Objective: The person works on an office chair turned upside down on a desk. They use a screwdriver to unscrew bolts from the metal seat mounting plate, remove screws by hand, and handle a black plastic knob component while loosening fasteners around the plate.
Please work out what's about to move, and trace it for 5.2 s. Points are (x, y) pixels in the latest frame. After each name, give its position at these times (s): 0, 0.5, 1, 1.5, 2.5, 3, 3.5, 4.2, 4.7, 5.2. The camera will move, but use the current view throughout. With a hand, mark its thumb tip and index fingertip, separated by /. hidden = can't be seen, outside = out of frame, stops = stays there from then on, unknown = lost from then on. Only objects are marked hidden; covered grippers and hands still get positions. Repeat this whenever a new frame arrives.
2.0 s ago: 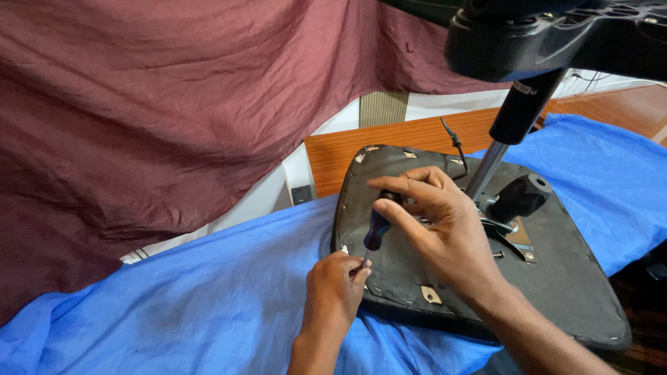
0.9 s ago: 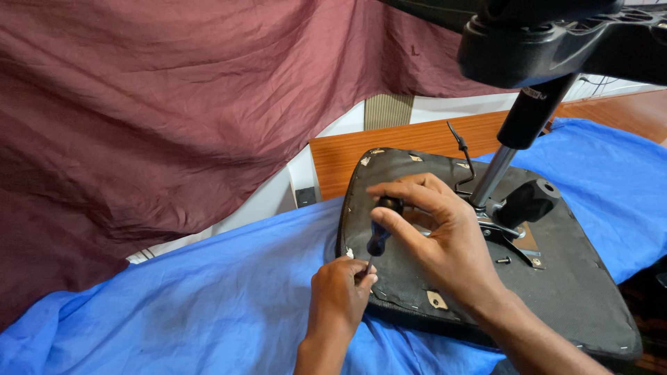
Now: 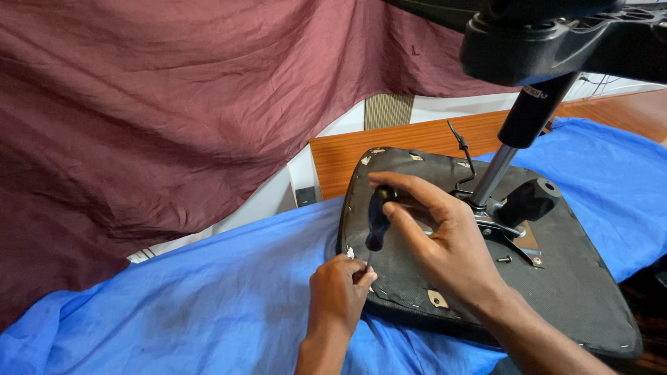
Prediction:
right hand: (389, 214)/(376, 182) (382, 218)/(376, 187) (372, 219)/(370, 184) (379, 219)/(369, 194) (371, 221)/(369, 189) (381, 215)/(373, 189) (380, 221)/(363, 195) (376, 218)/(373, 195) (381, 223)/(371, 183) (387, 220)/(369, 183)

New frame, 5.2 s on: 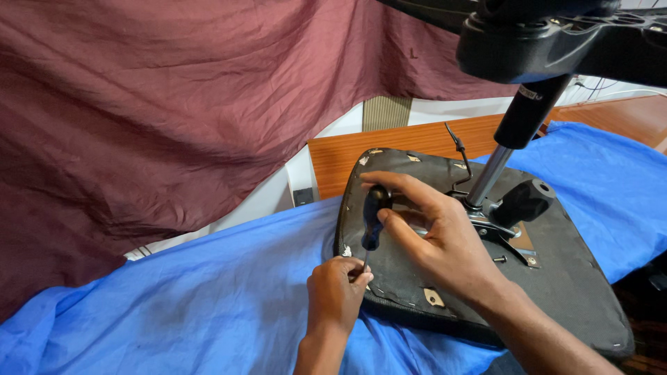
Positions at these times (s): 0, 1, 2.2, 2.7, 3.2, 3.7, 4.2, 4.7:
left hand: (369, 275)/(366, 270) (370, 280)/(368, 269) (378, 261)/(374, 252) stops
right hand: (385, 218)/(368, 182) (384, 215)/(379, 182) (388, 210)/(381, 184) (380, 223)/(376, 180) (379, 220)/(370, 176) (381, 215)/(373, 178) (392, 212)/(380, 181) (381, 219)/(371, 181)

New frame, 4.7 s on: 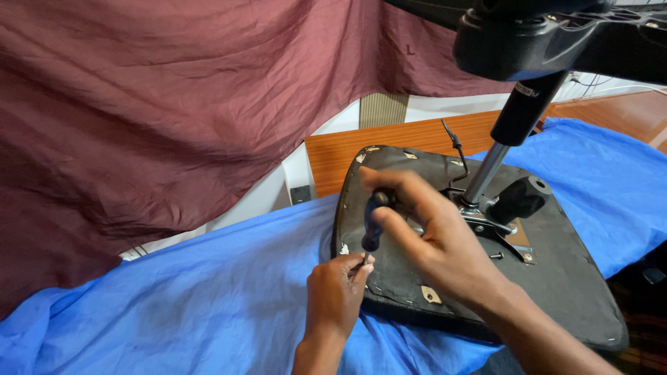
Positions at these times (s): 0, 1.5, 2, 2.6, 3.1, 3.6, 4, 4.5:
right hand: (376, 217)/(366, 180) (372, 214)/(362, 176) (378, 214)/(374, 171) (379, 227)/(377, 188) (365, 231)/(363, 191) (370, 224)/(373, 188) (381, 222)/(367, 189) (368, 242)/(367, 196)

